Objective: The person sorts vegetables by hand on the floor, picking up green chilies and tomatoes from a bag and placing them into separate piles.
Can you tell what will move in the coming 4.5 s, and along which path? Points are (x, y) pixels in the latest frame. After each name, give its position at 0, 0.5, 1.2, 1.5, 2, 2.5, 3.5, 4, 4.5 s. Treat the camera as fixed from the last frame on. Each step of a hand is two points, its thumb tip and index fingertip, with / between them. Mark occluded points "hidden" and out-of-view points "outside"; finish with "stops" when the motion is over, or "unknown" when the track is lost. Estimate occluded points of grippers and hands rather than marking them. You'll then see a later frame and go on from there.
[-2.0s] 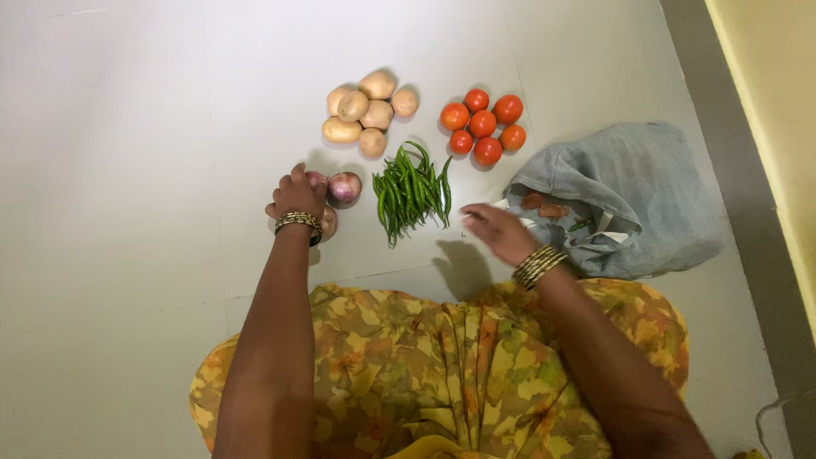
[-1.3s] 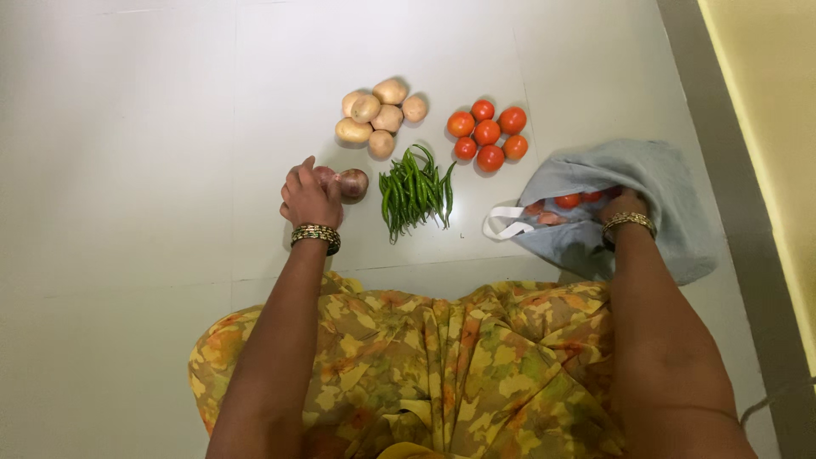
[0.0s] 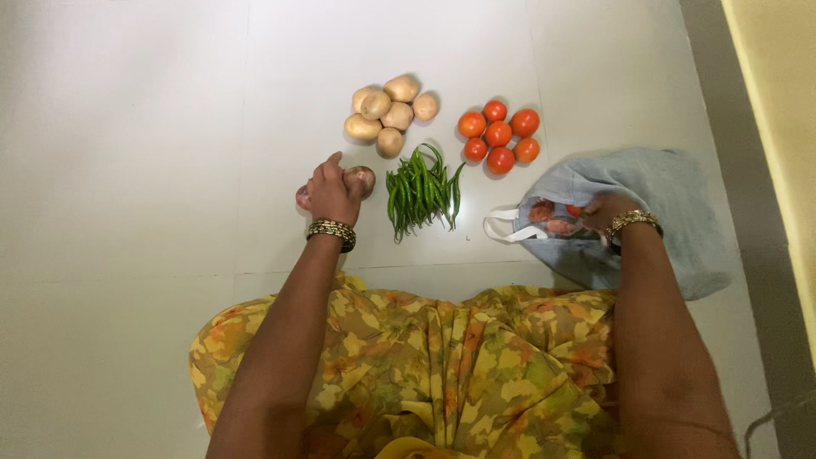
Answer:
small bunch of green chilies: hidden (532, 206) (473, 214) (456, 209) (433, 209) (448, 194) (480, 199) (477, 194) (495, 211)
left hand: (357, 177)/(338, 152) (437, 233)/(430, 206) (461, 230)/(457, 215) (452, 219)/(449, 202) (427, 201)/(412, 193) (442, 210)/(443, 204) (461, 226)/(467, 218) (459, 225)/(461, 217) (467, 239)/(471, 232)
right hand: (584, 225)/(587, 214) (551, 187)/(549, 184) (486, 206)/(483, 197) (463, 226)/(460, 213) (464, 217)/(460, 201) (455, 225)/(450, 216) (479, 215)/(476, 211) (479, 211)/(475, 211) (521, 183)/(503, 189)

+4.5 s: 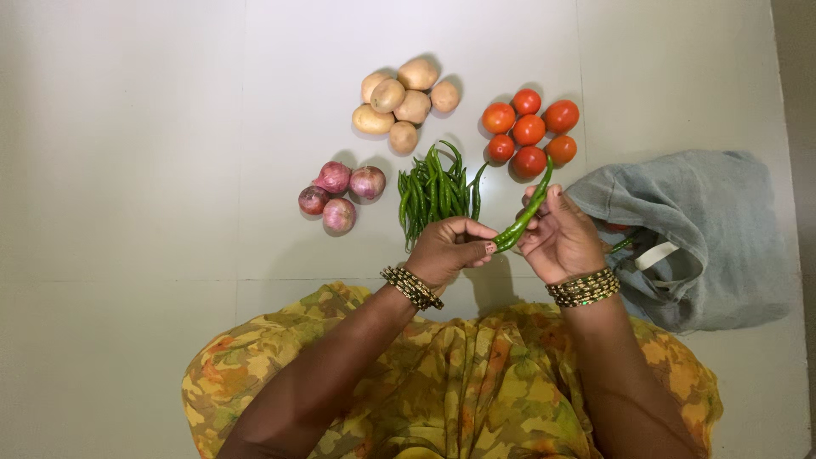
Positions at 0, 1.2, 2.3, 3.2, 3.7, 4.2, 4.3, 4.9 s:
small bunch of green chilies: (524, 218) (517, 224) (495, 219) (483, 209) (485, 208) (490, 218) (489, 219) (487, 212)
left hand: (489, 246)/(494, 237) (500, 256)/(496, 233) (471, 247)/(468, 238) (460, 234)/(463, 250) (462, 233)/(465, 250) (465, 239)/(468, 255) stops
right hand: (558, 189)/(536, 194) (531, 201)/(524, 208) (509, 206)/(515, 204) (491, 212)/(490, 216) (473, 228)/(469, 217) (496, 206)/(493, 209) (508, 199)/(499, 203) (467, 230)/(466, 227)

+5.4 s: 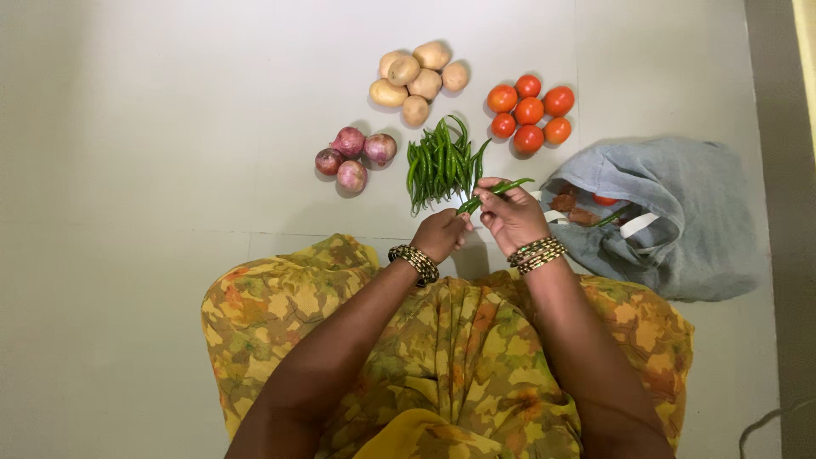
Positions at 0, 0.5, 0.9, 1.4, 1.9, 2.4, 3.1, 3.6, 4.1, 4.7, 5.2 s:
small bunch of green chilies: (487, 195) (486, 186) (483, 185) (485, 189) (478, 185) (489, 213) (471, 195) (487, 191) (502, 158) (479, 172) hidden
left hand: (466, 215)/(467, 232) (463, 211)/(471, 219) (469, 216)/(469, 227) (468, 216)/(462, 222) (460, 217)/(459, 216) (473, 234)/(461, 233) (452, 225)/(449, 230) (465, 233)/(457, 229) stops
right hand: (483, 195)/(482, 185) (487, 194)/(488, 191) (478, 201)/(481, 199) (505, 179)/(495, 188) (458, 210)/(457, 208) (508, 179)/(496, 195) (455, 207)/(452, 211) (475, 200)/(473, 209) (492, 177)/(498, 174) (492, 184)/(499, 169) (644, 213)/(636, 208)

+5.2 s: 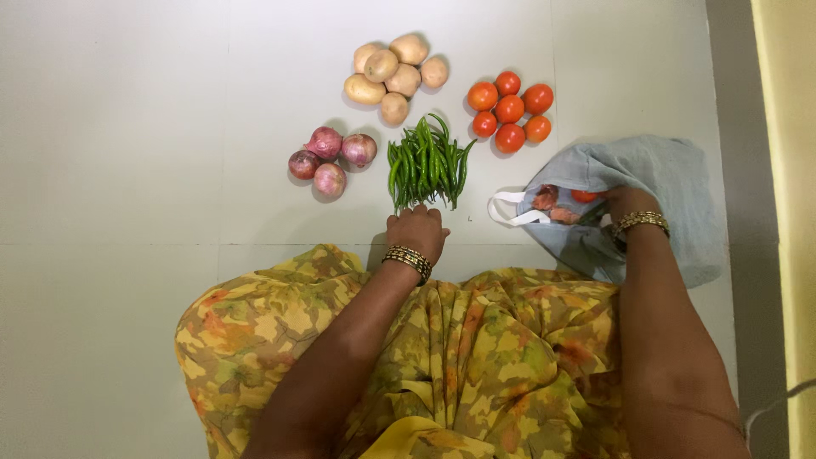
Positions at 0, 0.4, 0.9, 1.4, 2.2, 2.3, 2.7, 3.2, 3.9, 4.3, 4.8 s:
pair of light green chilies: hidden hidden hidden (562, 189) (457, 185) (449, 183) (440, 174) (437, 175) (465, 186) (470, 186) (463, 180)
red tomato: (584, 195) (584, 195) (584, 195) (545, 206) hidden hidden hidden (573, 201) stops
left hand: (446, 231)/(431, 223) (447, 232)/(432, 225) (448, 231)/(432, 225) (478, 232)/(468, 227) (450, 206)/(457, 206) (446, 203)/(452, 202) (439, 200)/(445, 198) (435, 205)/(441, 199) (449, 199)/(446, 189) (452, 204)/(456, 197) (445, 200)/(448, 192)
right hand: (611, 202)/(603, 197) (599, 195)/(614, 201) (594, 211)/(605, 216) (593, 199)/(596, 197) (515, 183)/(521, 181) (523, 184)/(526, 183) (541, 185)/(541, 185) (513, 190)/(517, 186) (501, 184)/(498, 179) (524, 183)/(527, 183) (532, 201)/(539, 194)

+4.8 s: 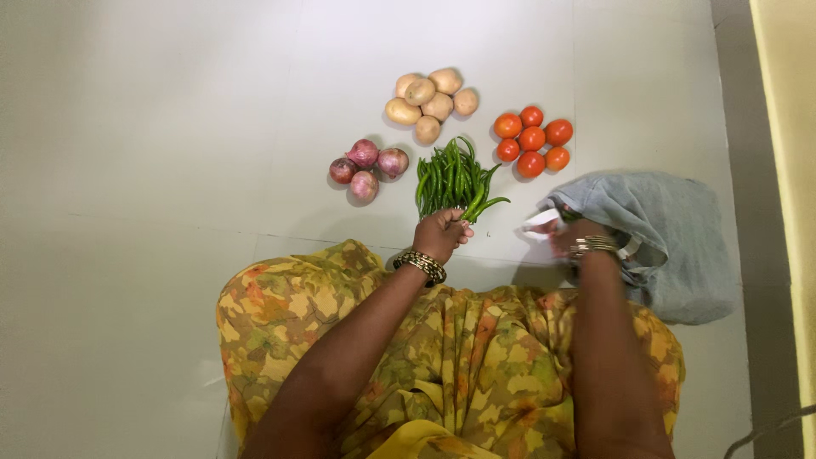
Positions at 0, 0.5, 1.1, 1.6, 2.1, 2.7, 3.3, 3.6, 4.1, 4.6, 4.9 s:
pair of light green chilies: (481, 205) (478, 205) (478, 207) (484, 196) (503, 188) (500, 186) (510, 200) (510, 194) (513, 194) (514, 210) (515, 212)
left hand: (463, 223)/(466, 216) (461, 223)/(463, 215) (460, 223)/(462, 217) (468, 216)/(470, 207) (483, 218)/(487, 209) (481, 211)/(483, 205) (491, 222)/(488, 211) (486, 217)/(484, 210) (487, 217)/(483, 208) (487, 225)/(490, 215) (491, 229)/(490, 218)
right hand: (545, 232)/(552, 227) (620, 225)/(625, 229) (592, 235)/(613, 226) (575, 208)/(573, 207) (504, 206)/(504, 202) (490, 206)/(484, 203) (539, 184)/(525, 194) (495, 209)/(491, 202) (501, 203)/(491, 205) (527, 189)/(521, 196) (534, 184)/(522, 197)

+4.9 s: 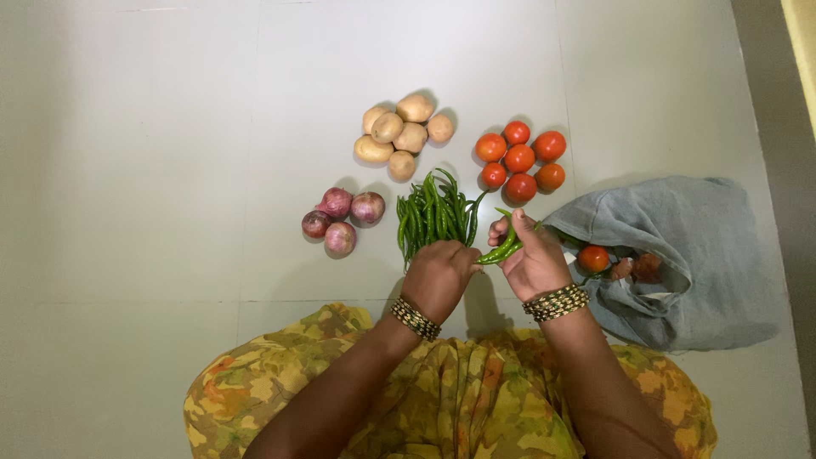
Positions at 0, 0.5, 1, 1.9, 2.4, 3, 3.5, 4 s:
pair of light green chilies: (504, 246) (489, 219) (492, 229) (481, 215) (486, 220) (503, 234) (495, 223) (499, 223)
left hand: (478, 269)/(476, 256) (470, 252)/(470, 248) (475, 254)/(471, 243) (468, 247)/(471, 248) (472, 250)/(472, 244) (482, 265)/(475, 253) (473, 255)/(471, 248) (469, 250)/(469, 246)
right hand: (521, 213)/(510, 227) (476, 241)/(470, 235) (512, 216)/(494, 222) (481, 240)/(476, 234) (495, 228)/(489, 233) (539, 206)/(521, 216) (477, 245)/(472, 237) (478, 245)/(474, 235)

